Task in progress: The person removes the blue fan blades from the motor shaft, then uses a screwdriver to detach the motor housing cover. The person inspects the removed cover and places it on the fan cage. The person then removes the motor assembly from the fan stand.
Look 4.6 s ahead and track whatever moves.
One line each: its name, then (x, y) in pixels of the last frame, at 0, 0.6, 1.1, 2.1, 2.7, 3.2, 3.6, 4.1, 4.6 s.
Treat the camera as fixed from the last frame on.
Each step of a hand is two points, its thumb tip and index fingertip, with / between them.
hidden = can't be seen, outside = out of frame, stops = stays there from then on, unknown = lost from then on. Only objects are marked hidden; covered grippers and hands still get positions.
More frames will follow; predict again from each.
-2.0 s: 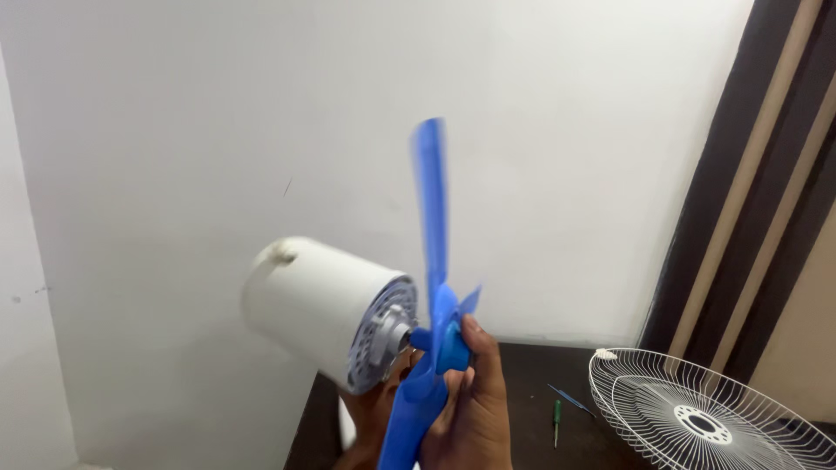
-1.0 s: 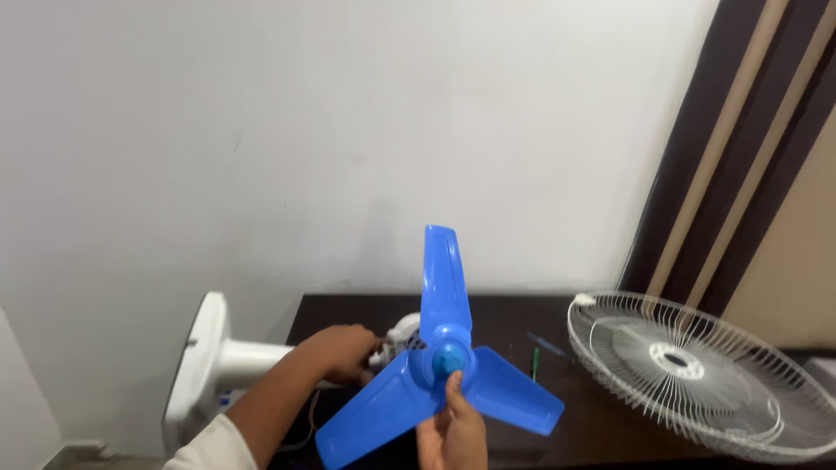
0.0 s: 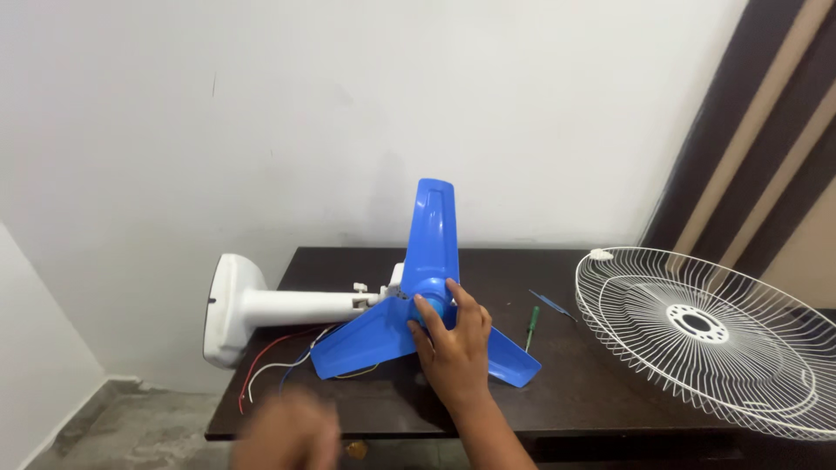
blue blade cap nut: (426, 308) (416, 319) (416, 319) (417, 319) (414, 324) (412, 323) (412, 322) (413, 323) (420, 321)
left hand: (324, 386)/(315, 363) outside outside (385, 330)/(387, 289) (384, 340)/(384, 303) (385, 341)/(380, 298) (396, 363)/(382, 300) (400, 353)/(379, 295) (410, 360)/(408, 310)
right hand: (411, 324)/(419, 297) (404, 334)/(434, 316) (405, 332)/(435, 310) (412, 336)/(433, 308) (406, 336)/(419, 314) (408, 344)/(423, 312) (412, 337)/(423, 309) (410, 337)/(426, 309) (420, 332)/(433, 308)

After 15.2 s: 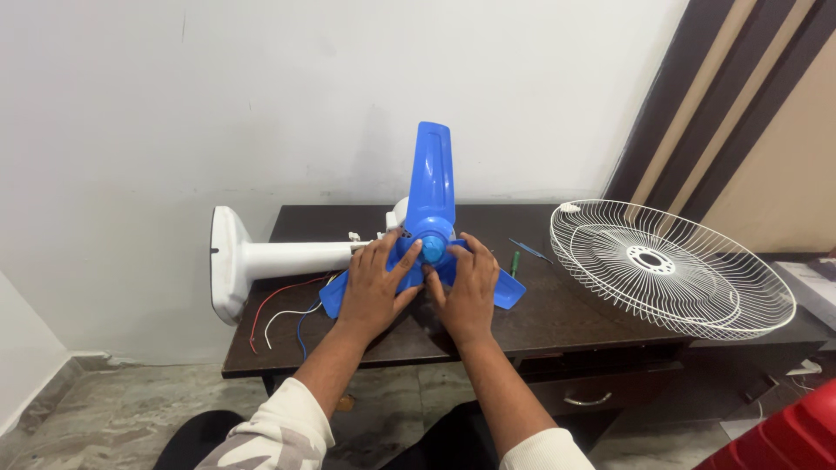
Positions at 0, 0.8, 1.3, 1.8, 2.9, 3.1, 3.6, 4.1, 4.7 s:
blue blade cap nut: (432, 249) (435, 249) (438, 242) (432, 245) (454, 261) (459, 256) (514, 253) (527, 278) (541, 306)
left hand: (417, 291)/(421, 242) (421, 290)/(425, 239) (419, 285)/(422, 236) (416, 285)/(422, 237) (428, 289)/(434, 245) (430, 287)/(437, 246) (419, 285)/(413, 237) (418, 288)/(406, 234) (369, 261)/(364, 235)
right hand: (428, 269)/(448, 246) (434, 270)/(452, 243) (431, 264)/(452, 240) (429, 265)/(445, 237) (447, 267)/(470, 251) (450, 264)/(476, 248) (499, 252)/(531, 255) (527, 261)/(571, 265) (433, 279)/(447, 226)

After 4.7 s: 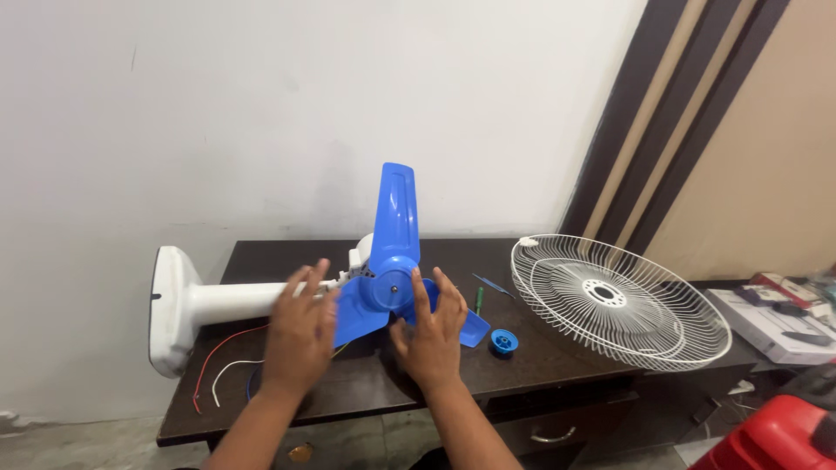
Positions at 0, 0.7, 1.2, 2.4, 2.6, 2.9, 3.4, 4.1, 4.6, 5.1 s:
blue three-blade fan propeller: (393, 289) (393, 289) (394, 297) (396, 303) (396, 303) (399, 310) (400, 311) (437, 327) (610, 267) (610, 290)
left hand: (336, 306)/(331, 279) (304, 329)/(276, 285) (287, 329)/(269, 289) (290, 322)/(278, 286) (287, 323)/(275, 286) (286, 325)/(274, 288) (287, 322)/(276, 285) (276, 326)/(267, 286) (259, 332)/(250, 300) (273, 338)/(263, 304)
right hand: (401, 323)/(416, 270) (388, 326)/(398, 276) (393, 328)/(430, 281) (392, 329)/(432, 294) (393, 330)/(430, 296) (398, 335)/(433, 299) (403, 339)/(432, 298) (458, 338)/(473, 311) (604, 281)/(629, 263) (589, 293)/(613, 272)

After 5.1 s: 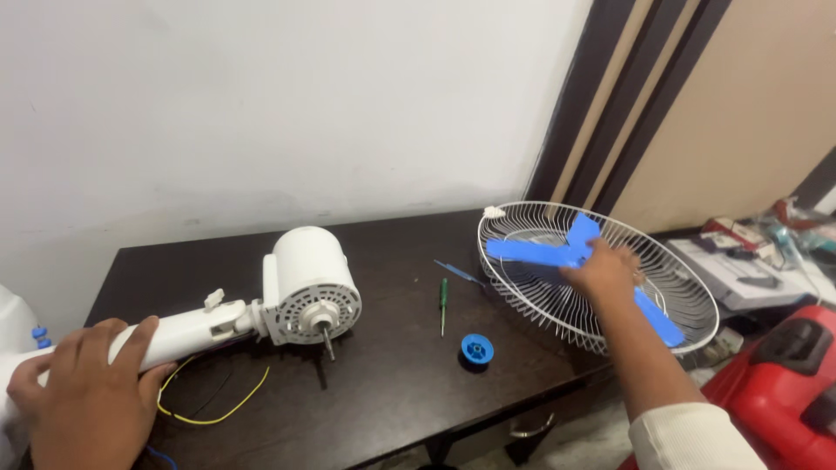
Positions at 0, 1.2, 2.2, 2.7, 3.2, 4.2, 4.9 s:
white fan motor and stand: (163, 338) (163, 338) (163, 338) (181, 347) (270, 315) (256, 323) (275, 345)
left hand: (163, 372)/(141, 328) (155, 366)/(131, 322) (175, 344)/(159, 319) (220, 312)/(193, 308) (295, 343)/(252, 284) (276, 340)/(266, 317) unknown
right hand: (561, 266)/(587, 240) (384, 338)/(404, 302) (325, 336)/(367, 293) (312, 339)/(359, 292) (328, 333)/(366, 297) (346, 329)/(372, 301) (347, 331)/(375, 300)

